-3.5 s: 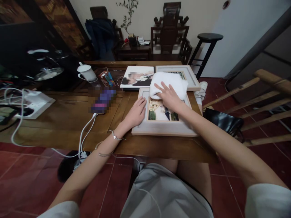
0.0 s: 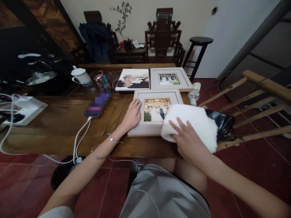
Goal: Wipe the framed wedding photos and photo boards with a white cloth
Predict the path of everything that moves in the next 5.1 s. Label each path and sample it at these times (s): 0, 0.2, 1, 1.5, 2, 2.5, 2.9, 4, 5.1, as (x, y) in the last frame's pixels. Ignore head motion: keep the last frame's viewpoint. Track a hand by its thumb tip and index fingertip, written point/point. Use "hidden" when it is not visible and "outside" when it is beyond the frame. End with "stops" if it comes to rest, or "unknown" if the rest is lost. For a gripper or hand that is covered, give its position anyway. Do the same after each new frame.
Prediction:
folded white cloth: (191, 125) (166, 125) (180, 126) (156, 109) (183, 77) (177, 108) (174, 124) (175, 128) (173, 128)
left hand: (139, 110)/(143, 103) (138, 110)/(143, 103) (140, 111)/(144, 103) (138, 103)/(140, 98) (142, 109)/(144, 103) stops
right hand: (178, 141)/(169, 138) (152, 140)/(148, 140) (171, 142)/(166, 143) (148, 121)/(143, 123) (178, 89)/(171, 91) (174, 123)/(166, 121) (176, 139)/(160, 135) (180, 145)/(161, 143) (176, 143)/(159, 146)

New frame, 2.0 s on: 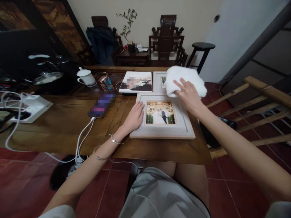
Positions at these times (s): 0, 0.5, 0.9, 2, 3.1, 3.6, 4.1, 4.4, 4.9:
folded white cloth: (185, 82) (179, 112) (176, 127) (176, 132) (174, 132) (167, 99) (168, 117) (165, 129) (159, 98)
left hand: (144, 111)/(146, 105) (145, 111)/(146, 105) (145, 112)/(145, 105) (145, 112)/(146, 105) (144, 112)/(146, 105) (144, 112)/(146, 106) (144, 112)/(146, 105) (144, 111)/(146, 106) (143, 106)/(145, 100)
right hand: (180, 93)/(173, 95) (175, 126)/(167, 124) (178, 142)/(161, 138) (181, 148)/(162, 146) (178, 147)/(160, 149) (168, 108)/(154, 106) (166, 130)/(153, 129) (162, 145)/(148, 142) (150, 109)/(145, 108)

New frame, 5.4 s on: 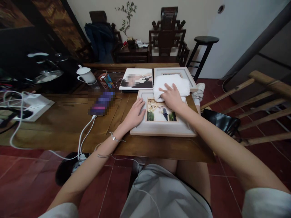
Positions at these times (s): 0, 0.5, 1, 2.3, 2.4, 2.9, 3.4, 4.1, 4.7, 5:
folded white cloth: (171, 87) (192, 95) (196, 112) (165, 120) (164, 119) (184, 100) (178, 100) (170, 97) (160, 121) (158, 107)
left hand: (145, 109)/(146, 102) (145, 110)/(146, 103) (146, 109)/(147, 103) (144, 106)/(146, 103) (144, 106)/(147, 103) (146, 109)/(146, 103) (146, 109)/(147, 103) (145, 108)/(147, 103) (142, 100)/(146, 99) (141, 99)/(143, 95)
right hand: (165, 96)/(160, 97) (185, 103)/(180, 104) (195, 126)/(181, 125) (159, 133)/(151, 133) (157, 132)/(151, 132) (186, 112)/(173, 112) (173, 112)/(165, 111) (169, 108)/(157, 104) (159, 138)/(146, 137) (154, 120)/(144, 120)

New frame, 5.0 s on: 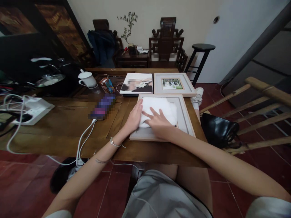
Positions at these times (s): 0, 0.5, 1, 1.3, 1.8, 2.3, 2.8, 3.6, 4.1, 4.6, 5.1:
folded white cloth: (158, 111) (153, 92) (189, 94) (197, 115) (186, 105) (192, 120) (166, 124) (168, 119) (158, 114) (155, 105) (160, 116)
left hand: (141, 104)/(143, 100) (148, 110)/(151, 111) (147, 112)/(149, 109) (147, 113)/(147, 108) (146, 113)/(148, 109) (147, 113)/(148, 107) (146, 111)/(147, 107) (145, 109)/(148, 107) (142, 105)/(145, 100) (136, 104)/(139, 95) (142, 106)/(145, 102)
right hand: (154, 125)/(145, 125) (146, 102)/(142, 102) (184, 101)/(176, 102) (199, 130)/(183, 129) (191, 116)/(175, 114) (193, 136)/(176, 134) (163, 139)/(151, 137) (164, 131)/(154, 131) (151, 126)/(145, 125) (144, 115)/(139, 113) (152, 129)/(147, 129)

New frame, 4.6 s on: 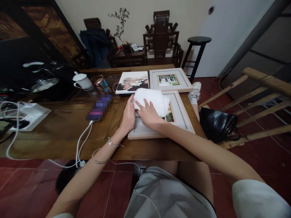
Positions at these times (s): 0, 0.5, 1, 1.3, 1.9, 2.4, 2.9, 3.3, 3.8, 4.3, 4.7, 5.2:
folded white cloth: (151, 102) (157, 113) (158, 91) (161, 110) (173, 99) (177, 101) (176, 120) (172, 91) (171, 131) (155, 95) (157, 111) (181, 110)
left hand: (131, 102)/(134, 94) (137, 104)/(142, 101) (140, 109)/(142, 101) (139, 110)/(142, 103) (143, 112)/(145, 106) (143, 112)/(144, 106) (143, 112)/(144, 106) (143, 112)/(144, 106) (142, 111)/(143, 106) (142, 107)/(142, 96) (137, 105)/(140, 97) (142, 111)/(144, 105)
right hand: (141, 114)/(136, 112) (150, 127)/(145, 127) (150, 102)/(147, 102) (158, 123)/(149, 124) (175, 109)/(161, 109) (177, 114)/(166, 114) (179, 137)/(162, 134) (169, 102)/(159, 98) (173, 150)/(157, 148) (148, 108)/(141, 105) (156, 125)/(145, 127) (181, 125)/(167, 122)

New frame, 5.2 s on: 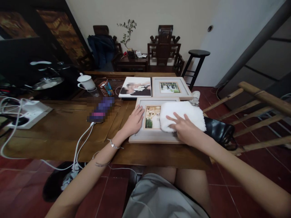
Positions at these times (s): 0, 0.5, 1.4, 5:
folded white cloth: (182, 117) (171, 107) (165, 101) (180, 139)
framed wedding photo with golden backdrop: (161, 119) (161, 119) (161, 119) (170, 86)
left hand: (143, 116)/(146, 110) (143, 116)/(146, 109) (143, 116)/(145, 110) (156, 87)/(152, 87)
right hand: (181, 131)/(168, 128) (167, 121)/(157, 117) (167, 111)/(153, 106) (187, 91)/(188, 91)

